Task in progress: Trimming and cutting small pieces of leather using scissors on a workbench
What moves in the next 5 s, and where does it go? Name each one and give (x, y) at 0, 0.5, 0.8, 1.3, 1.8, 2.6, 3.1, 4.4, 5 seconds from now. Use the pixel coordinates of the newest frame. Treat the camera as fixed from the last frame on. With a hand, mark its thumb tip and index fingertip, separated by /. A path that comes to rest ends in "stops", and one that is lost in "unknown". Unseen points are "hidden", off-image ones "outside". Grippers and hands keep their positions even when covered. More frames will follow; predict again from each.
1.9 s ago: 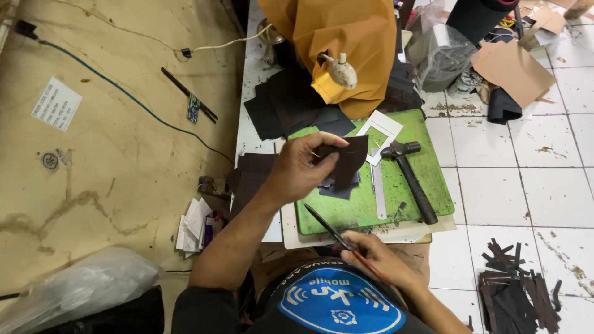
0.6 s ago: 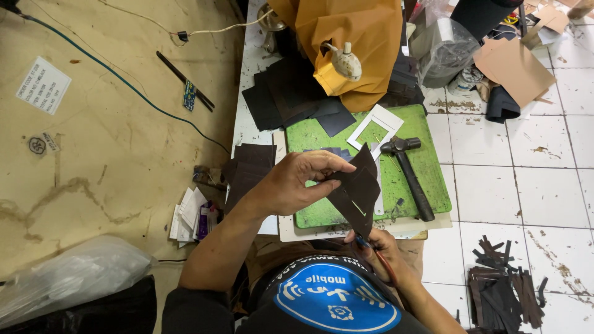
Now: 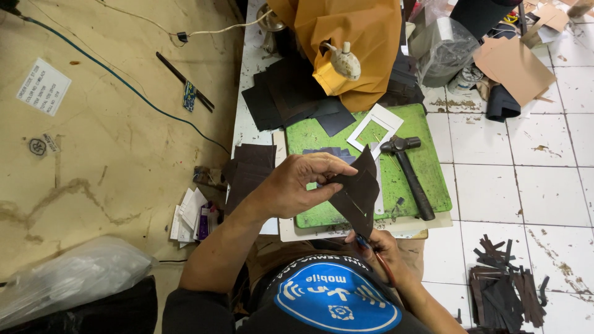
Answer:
red-handled scissors: (362, 242) (363, 242) (362, 239) (363, 241) (362, 233) (361, 229) (369, 230) (358, 222) (360, 230)
dark brown leather sheet: (358, 193) (360, 191) (360, 181) (358, 182) (358, 173) (357, 170) (366, 173) (347, 177) (351, 185)
left hand: (340, 186)/(357, 175) (341, 185)/(356, 173) (345, 188)/(356, 169) (342, 189)/(352, 172) (351, 188)/(355, 167) (354, 188)/(349, 164) (357, 192)/(360, 170) (343, 173)/(353, 161) (343, 176)/(356, 169)
right hand: (365, 249)/(348, 242) (365, 250)/(349, 244) (366, 251)/(346, 241) (370, 254)/(345, 243) (367, 246)/(346, 239) (362, 242)/(343, 234) (378, 244)/(352, 236) (361, 230)/(343, 226) (361, 238)/(342, 233)

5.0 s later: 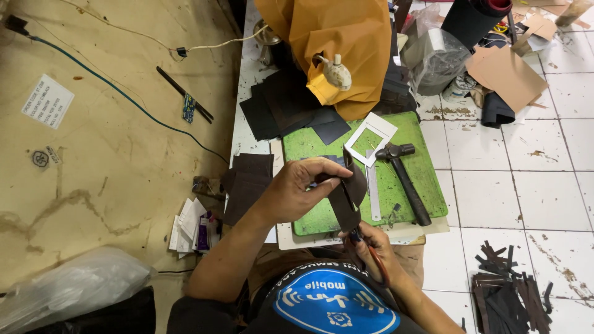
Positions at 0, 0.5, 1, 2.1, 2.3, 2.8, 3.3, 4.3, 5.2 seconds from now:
right hand: (358, 243)/(340, 239) (367, 251)/(343, 247) (360, 248)/(342, 241) (358, 247)/(340, 242) (358, 247)/(342, 243) (357, 250)/(354, 253) (356, 249)/(344, 248) (354, 244)/(340, 240) (354, 243)/(339, 238)

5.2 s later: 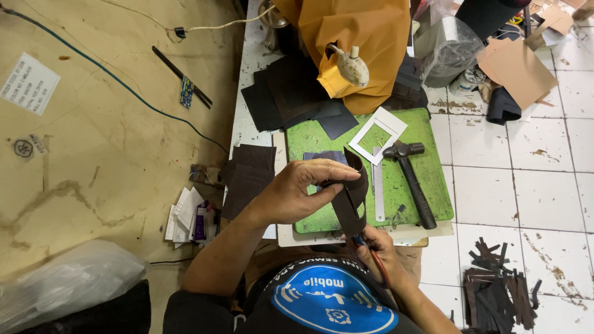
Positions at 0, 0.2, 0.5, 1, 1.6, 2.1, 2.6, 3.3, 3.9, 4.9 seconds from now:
left hand: (342, 185)/(359, 178) (342, 186)/(360, 178) (342, 184)/(359, 176) (342, 185)/(358, 174) (342, 188)/(357, 175) (341, 188)/(355, 175) (342, 189)/(354, 178) (343, 190)/(354, 177) (341, 189)/(352, 176) (343, 196)/(342, 180)
right hand: (360, 248)/(343, 240) (361, 248)/(343, 240) (362, 249)/(343, 240) (363, 252)/(345, 243) (363, 255)/(345, 246) (361, 254)/(344, 245) (368, 257)/(343, 248) (364, 254)/(344, 245) (364, 250)/(343, 242) (362, 247)/(346, 241)

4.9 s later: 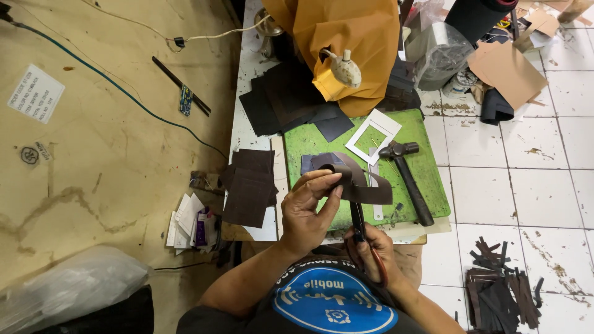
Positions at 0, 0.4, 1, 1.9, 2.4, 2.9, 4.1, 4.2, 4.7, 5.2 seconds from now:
red-handled scissors: (358, 229) (358, 229) (353, 233) (355, 226) (354, 213) (358, 212) (384, 190) (395, 183) (403, 179) (404, 177)
dark brown leather sheet: (355, 181) (356, 181) (353, 183) (349, 179) (334, 166) (334, 169) (263, 131) stops
left hand: (340, 193)/(339, 177) (342, 194)/(341, 171) (336, 188)/(335, 175) (342, 193)/(342, 175) (321, 168)/(321, 154) (320, 165)/(321, 153) (298, 144)/(295, 128) (313, 152)/(312, 138) (359, 166)/(356, 147) (355, 161)/(355, 155)
right hand: (360, 244)/(345, 238) (360, 245)/(344, 241) (361, 249)/(338, 244) (361, 237)/(340, 234) (359, 215)/(342, 221) (360, 211)/(344, 217) (385, 197)/(371, 200) (396, 187)/(379, 190) (407, 179)/(385, 183) (408, 180)/(386, 183)

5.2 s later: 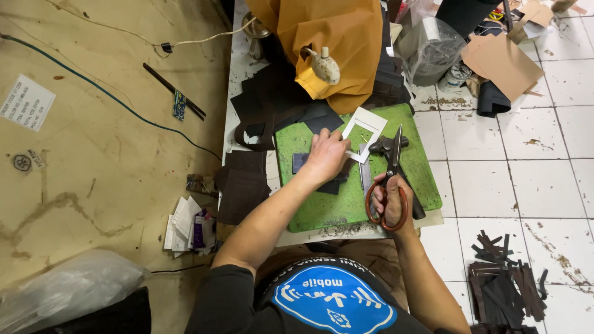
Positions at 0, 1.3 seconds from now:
left hand: (345, 159)/(346, 153) (340, 161)/(333, 147)

